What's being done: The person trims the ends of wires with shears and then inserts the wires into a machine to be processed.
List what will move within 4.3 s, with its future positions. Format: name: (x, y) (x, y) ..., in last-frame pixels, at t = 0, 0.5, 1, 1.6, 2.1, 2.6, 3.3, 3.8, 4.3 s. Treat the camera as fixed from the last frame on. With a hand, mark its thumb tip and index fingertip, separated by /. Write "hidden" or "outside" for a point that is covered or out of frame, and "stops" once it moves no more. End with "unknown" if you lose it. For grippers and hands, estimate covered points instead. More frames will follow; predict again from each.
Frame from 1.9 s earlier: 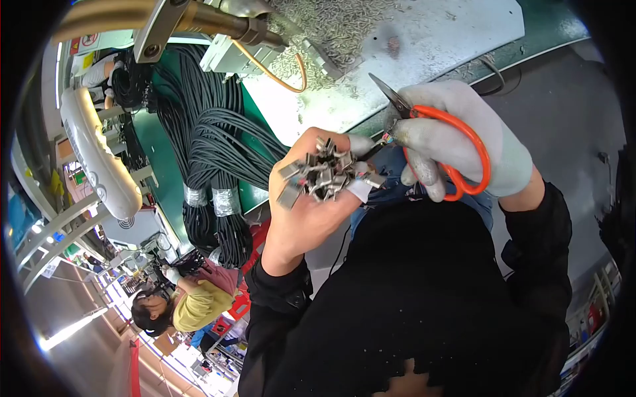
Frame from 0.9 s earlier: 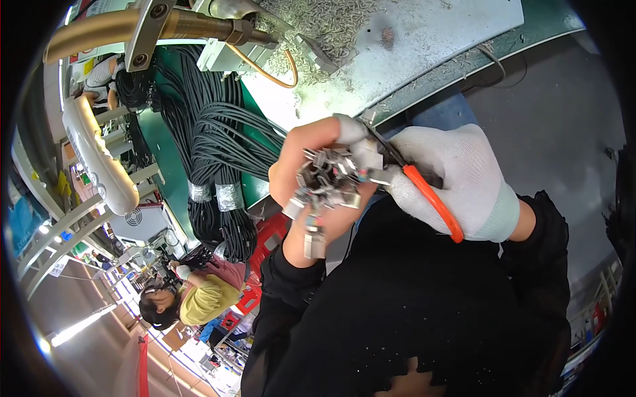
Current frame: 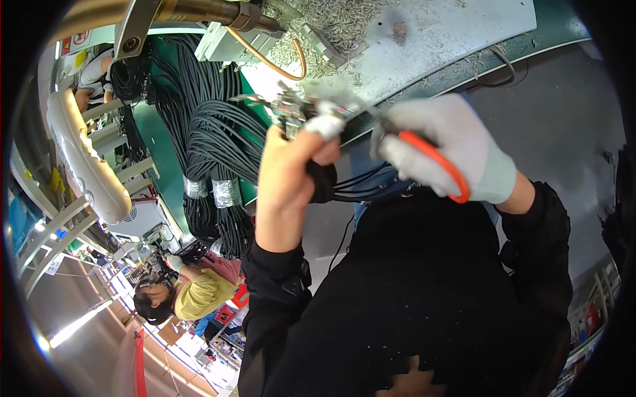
orange-handled shears: (417, 145) (358, 25) (350, 13) (349, 15) (405, 104) (436, 119) (433, 148) (406, 169) (421, 181)
bunch of black cables with metal connectors: (313, 154) (298, 119) (297, 110) (297, 113) (306, 147) (316, 157) (326, 165) (313, 154) (317, 182)
left hand: (326, 126)/(327, 115) (292, 54)/(293, 51) (308, 57)/(296, 58) (302, 60)/(299, 58) (335, 149)/(334, 122) (353, 146)/(342, 123) (375, 183)/(369, 138) (362, 143)/(334, 119) (372, 159)/(341, 131)
right hand: (393, 147)/(399, 148) (332, 51)/(332, 39) (338, 47)/(361, 28) (315, 33)/(350, 40) (381, 85)/(392, 73) (395, 134)/(405, 154) (407, 173)/(393, 158) (413, 150)/(411, 135) (395, 185)/(399, 172)

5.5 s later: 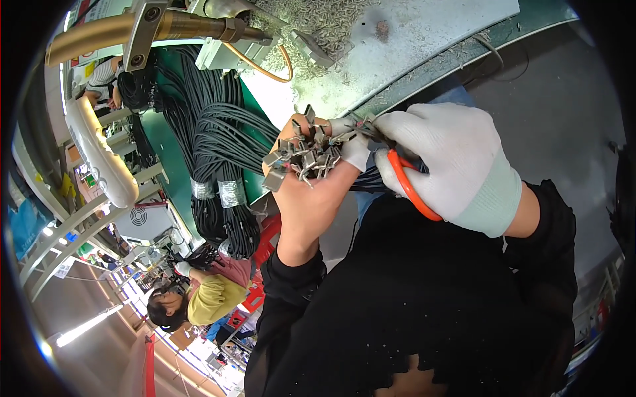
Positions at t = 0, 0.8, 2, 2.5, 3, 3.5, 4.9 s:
orange-handled shears: (396, 161) (350, 37) (327, 18) (373, 20) (389, 110) (423, 101) (371, 133)
bunch of black cables with metal connectors: (313, 157) (291, 117) (292, 109) (279, 120) (298, 140) (317, 138) (294, 134)
left hand: (360, 146)/(333, 123) (278, 70)/(284, 65) (291, 62)/(283, 56) (277, 82)/(275, 72) (329, 135)/(327, 113) (355, 127)/(338, 110) (324, 115)/(315, 109)
right hand: (396, 141)/(400, 128) (334, 53)/(350, 42) (299, 41)/(342, 53) (347, 37)/(345, 16) (368, 117)/(367, 94) (407, 132)/(404, 111) (364, 104)/(369, 94)

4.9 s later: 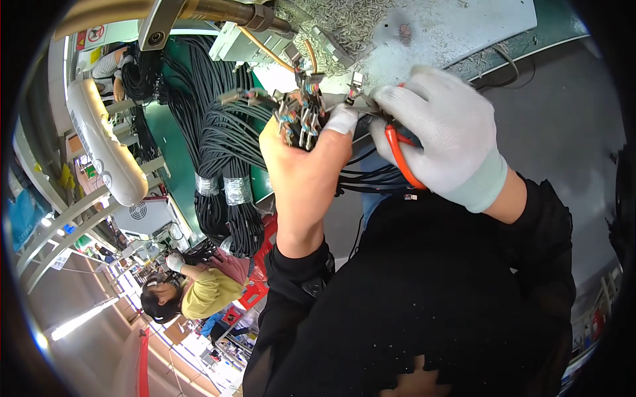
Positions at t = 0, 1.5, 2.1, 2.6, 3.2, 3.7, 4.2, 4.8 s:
orange-handled shears: (392, 137) (356, 27) (357, 17) (399, 22) (426, 100) (458, 109) (417, 142) (432, 176)
bunch of black cables with metal connectors: (313, 134) (301, 110) (307, 107) (293, 117) (323, 148) (331, 153) (315, 151) (354, 180)
left hand: (345, 116)/(336, 109) (309, 48)/(302, 67) (313, 42)/(307, 62) (278, 68)/(293, 83) (366, 138)/(344, 114) (374, 142)/(354, 114) (356, 137)/(330, 123) (389, 152)/(372, 120)
right hand: (386, 108)/(392, 98) (316, 34)/(359, 43) (343, 49)/(366, 45) (371, 33)/(407, 41) (386, 111)/(393, 121) (434, 118)/(427, 128) (410, 122)/(409, 106) (411, 171)/(425, 160)

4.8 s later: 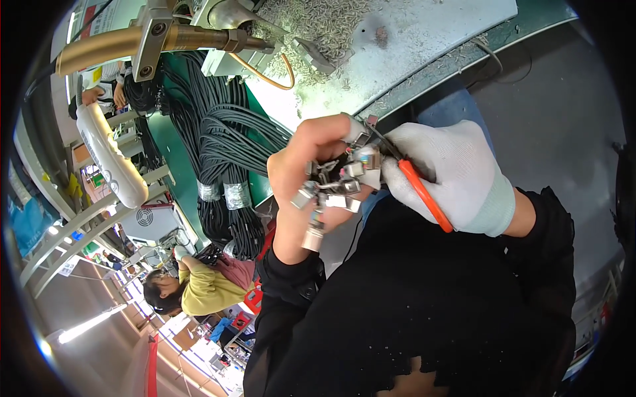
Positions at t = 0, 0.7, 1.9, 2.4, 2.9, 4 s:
orange-handled shears: (410, 174) (399, 160) (328, 28) (329, 28) (379, 96) (407, 162)
bunch of black cables with metal connectors: (333, 181) (317, 154) (291, 112) (294, 117) (296, 144) (310, 140)
left hand: (368, 152)/(346, 123) (342, 142)/(336, 121) (298, 60)/(287, 62) (298, 64)/(289, 65) (322, 139)/(325, 126) (354, 127)/(339, 113)
right hand: (389, 169)/(402, 158) (378, 164)/(393, 161) (317, 56)/(329, 51) (301, 44)/(336, 52) (355, 84)/(357, 69) (400, 154)/(397, 138)

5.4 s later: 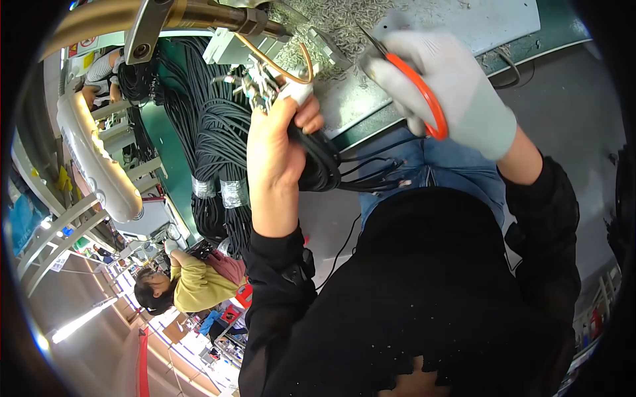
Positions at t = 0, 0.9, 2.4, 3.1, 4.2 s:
orange-handled shears: (405, 74) (360, 21) (431, 104) (413, 127) (397, 146)
bunch of black cables with metal connectors: (303, 139) (305, 112) (322, 157) (329, 141) (315, 139)
left hand: (294, 93)/(292, 82) (310, 57)/(305, 55) (370, 138)/(348, 112) (351, 127)/(353, 99) (355, 114)/(342, 107)
right hand: (378, 69)/(396, 84) (318, 27)/(366, 49) (393, 115)/(408, 131) (410, 116)/(405, 86) (393, 133)/(386, 112)

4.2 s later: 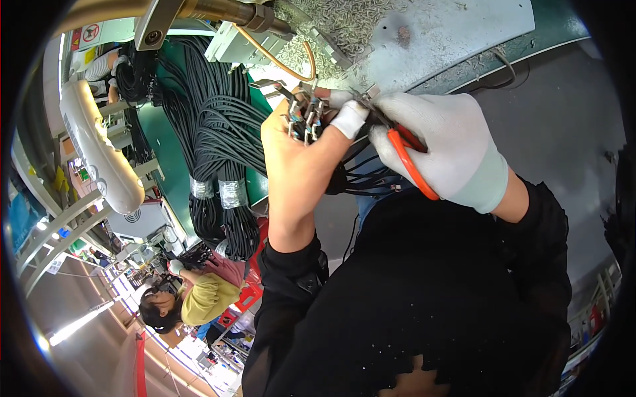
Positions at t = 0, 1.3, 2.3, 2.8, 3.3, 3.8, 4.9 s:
orange-handled shears: (397, 141) (407, 145) (362, 17) (359, 16) (368, 23) (394, 122) (425, 124)
bunch of black cables with metal connectors: (316, 134) (325, 134) (303, 113) (301, 112) (299, 113) (316, 147) (321, 145)
left hand: (356, 110)/(342, 103) (356, 114)/(350, 116) (320, 57)/(307, 53) (317, 60)/(308, 47) (303, 58)/(310, 66) (360, 153)/(350, 114) (359, 124)/(332, 107)
right hand: (393, 129)/(387, 107) (396, 136)/(399, 122) (347, 55)/(362, 42) (338, 51)/(357, 43) (324, 27)/(363, 24) (374, 120)/(373, 102) (399, 117)/(403, 108)

